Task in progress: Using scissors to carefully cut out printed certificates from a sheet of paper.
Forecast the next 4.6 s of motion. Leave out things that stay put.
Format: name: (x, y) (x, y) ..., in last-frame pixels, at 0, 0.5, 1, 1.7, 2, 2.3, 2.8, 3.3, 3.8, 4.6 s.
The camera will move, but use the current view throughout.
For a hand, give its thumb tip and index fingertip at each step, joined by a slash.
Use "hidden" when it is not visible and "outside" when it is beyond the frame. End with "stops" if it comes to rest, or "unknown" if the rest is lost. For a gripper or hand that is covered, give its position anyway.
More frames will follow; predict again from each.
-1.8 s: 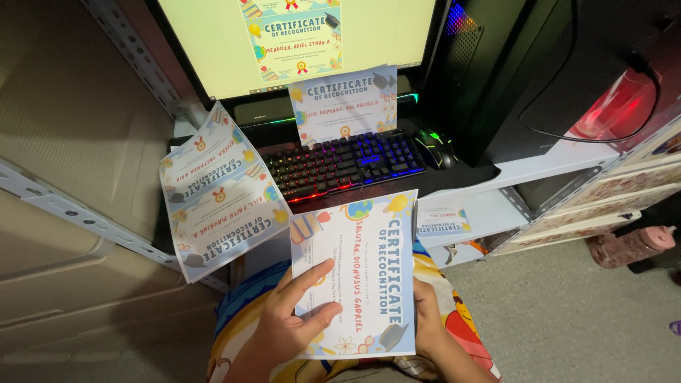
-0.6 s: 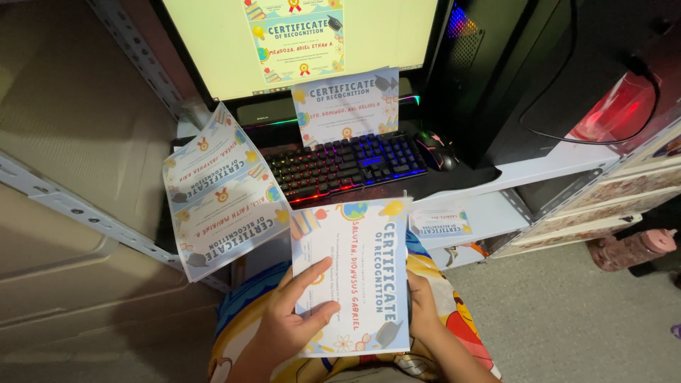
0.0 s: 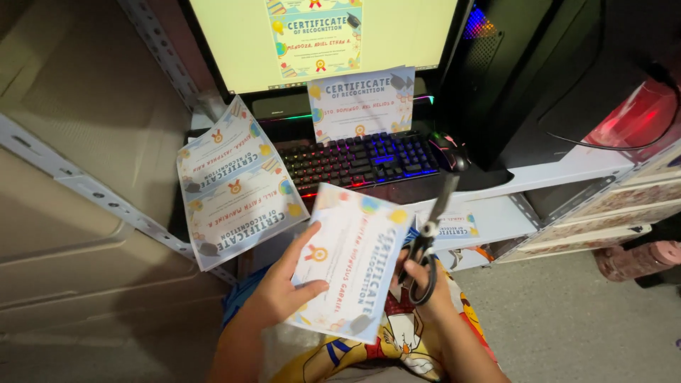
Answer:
certificate printed "Salutan, Dionysus Gabriel": (349, 263) (336, 263) (336, 234) (332, 230) (294, 217) (278, 217) (290, 219) (267, 218) (265, 227) (278, 236)
black-and-white-handled scissors: (427, 238) (438, 228) (437, 233) (451, 236) (402, 266) (390, 287) (380, 288) (381, 283) (382, 289) (386, 284)
left hand: (324, 283)/(319, 227) (287, 255)/(286, 200) (280, 276)/(274, 232) (347, 258)/(345, 284) (321, 247)/(323, 270) (313, 248)/(317, 254) (315, 241)/(317, 249) (299, 240)/(304, 261) (305, 251)/(315, 280) (316, 257)/(326, 289)
right hand: (404, 263)/(394, 264) (401, 258)/(409, 252) (393, 252)/(401, 250) (397, 249)/(408, 246) (389, 292)/(384, 295) (389, 323)/(373, 318) (377, 315)/(374, 319) (370, 307)/(373, 306) (378, 320)/(372, 314) (382, 313)/(377, 314)

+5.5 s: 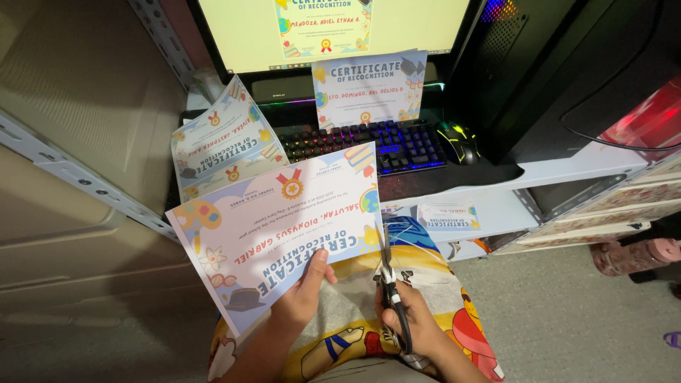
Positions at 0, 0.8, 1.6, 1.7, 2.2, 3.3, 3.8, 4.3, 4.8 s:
left hand: (323, 253)/(332, 285) (322, 253)/(332, 282) (323, 254)/(329, 282) (324, 255)/(329, 284) (328, 251)/(333, 280) (335, 258)/(341, 287) stops
right hand: (385, 312)/(381, 313) (386, 311)/(382, 313) (386, 311)/(377, 308) (385, 311)/(378, 310) (392, 312)/(382, 307) (395, 316)/(388, 312) (394, 316)/(388, 312) (396, 315)/(389, 315) (400, 317)/(389, 316)

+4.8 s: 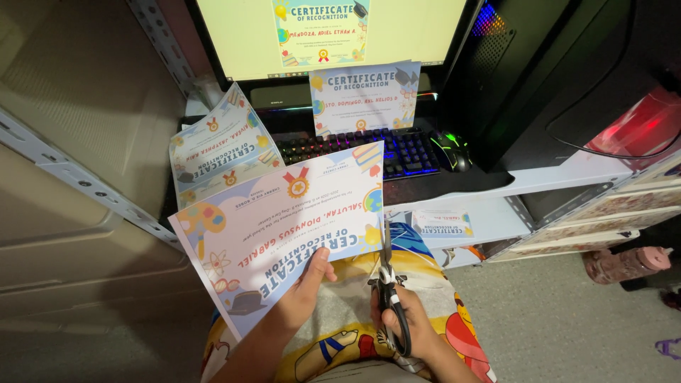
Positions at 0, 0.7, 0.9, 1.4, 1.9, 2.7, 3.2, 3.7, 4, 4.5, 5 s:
certificate printed "Salutan, Dionysus Gabriel": (287, 231) (289, 231) (289, 231) (289, 231) (300, 236) (304, 239) (305, 242) (312, 244) (314, 247) (314, 246) (317, 253)
black-and-white-handled scissors: (387, 280) (387, 280) (388, 280) (387, 278) (390, 276) (392, 277) (394, 278) (398, 278) (399, 287) (399, 287) (402, 295)
left hand: (325, 253)/(333, 281) (327, 255)/(334, 281) (328, 252)/(335, 279) (328, 253)/(334, 282) (336, 262)/(339, 294) (338, 263)/(342, 295) (339, 266)/(343, 293) (343, 268)/(343, 304) (344, 272)/(344, 308) (347, 274)/(344, 311) (347, 278)/(345, 313)
right hand: (386, 312)/(377, 313) (386, 310)/(375, 315) (386, 310)/(375, 316) (383, 308)/(377, 321) (386, 306)/(377, 316) (377, 303)/(378, 311) (378, 299)/(381, 308) (380, 299)/(379, 304) (382, 296)/(381, 302) (381, 293)/(381, 304) (383, 297)/(378, 270)

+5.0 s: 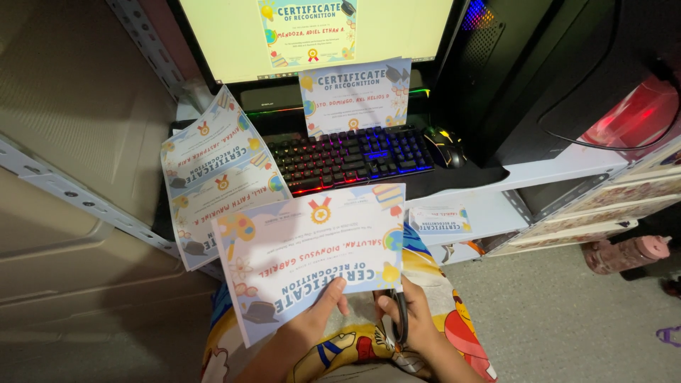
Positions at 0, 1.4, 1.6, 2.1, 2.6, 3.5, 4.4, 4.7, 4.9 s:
black-and-white-handled scissors: (399, 295) (398, 278) (402, 273) (404, 273) (406, 273) (404, 271) (402, 282) (406, 266) (404, 264)
right hand: (380, 298)/(374, 270) (381, 298)/(378, 299) (382, 295)/(377, 289) stops

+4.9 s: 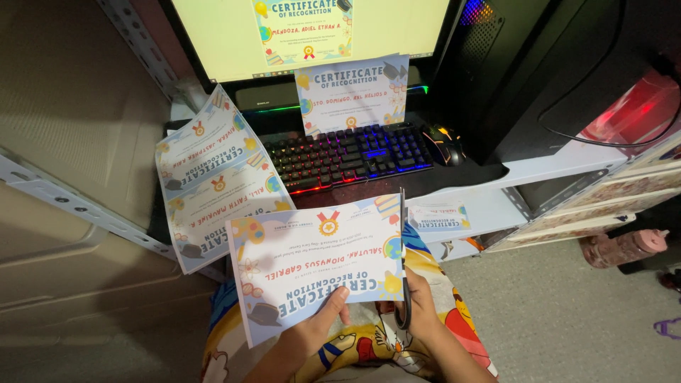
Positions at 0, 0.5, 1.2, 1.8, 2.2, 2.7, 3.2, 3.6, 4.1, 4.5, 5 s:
certificate printed "Salutan, Dionysus Gabriel": (319, 264) (311, 252) (311, 228) (287, 188) stops
black-and-white-handled scissors: (404, 264) (399, 250) (394, 249) (382, 288) (385, 286) stops
left hand: (346, 290)/(344, 327) (327, 282)/(326, 286) (277, 243)/(255, 212) (287, 242)/(262, 208) (292, 249)/(265, 207) stops
right hand: (392, 292)/(380, 288) (388, 275)/(381, 287) (385, 275)/(375, 286) (386, 325)/(366, 314) (387, 320)/(379, 317) (388, 318)/(375, 313) (387, 317)/(376, 314) stops

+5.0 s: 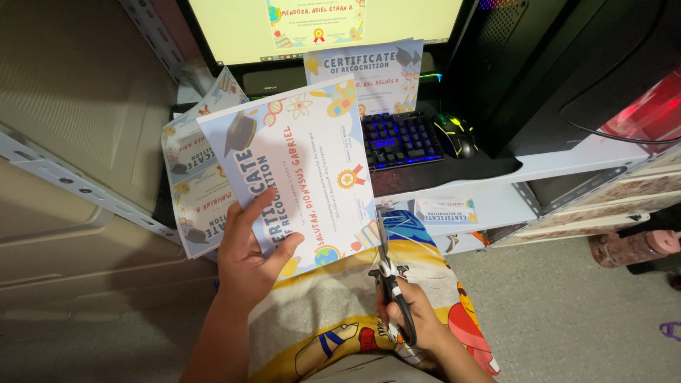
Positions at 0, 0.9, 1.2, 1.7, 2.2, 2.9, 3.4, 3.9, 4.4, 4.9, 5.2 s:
certificate printed "Salutan, Dionysus Gabriel": (293, 177) (294, 177) (295, 177) (293, 176) (292, 176) (286, 175) (281, 175) (277, 173) stops
left hand: (295, 238)/(271, 196) (297, 239)/(272, 196) (296, 238)/(272, 196) (295, 238)/(271, 196) (295, 239)/(270, 195) (291, 237)/(264, 194) (287, 236)/(259, 193) stops

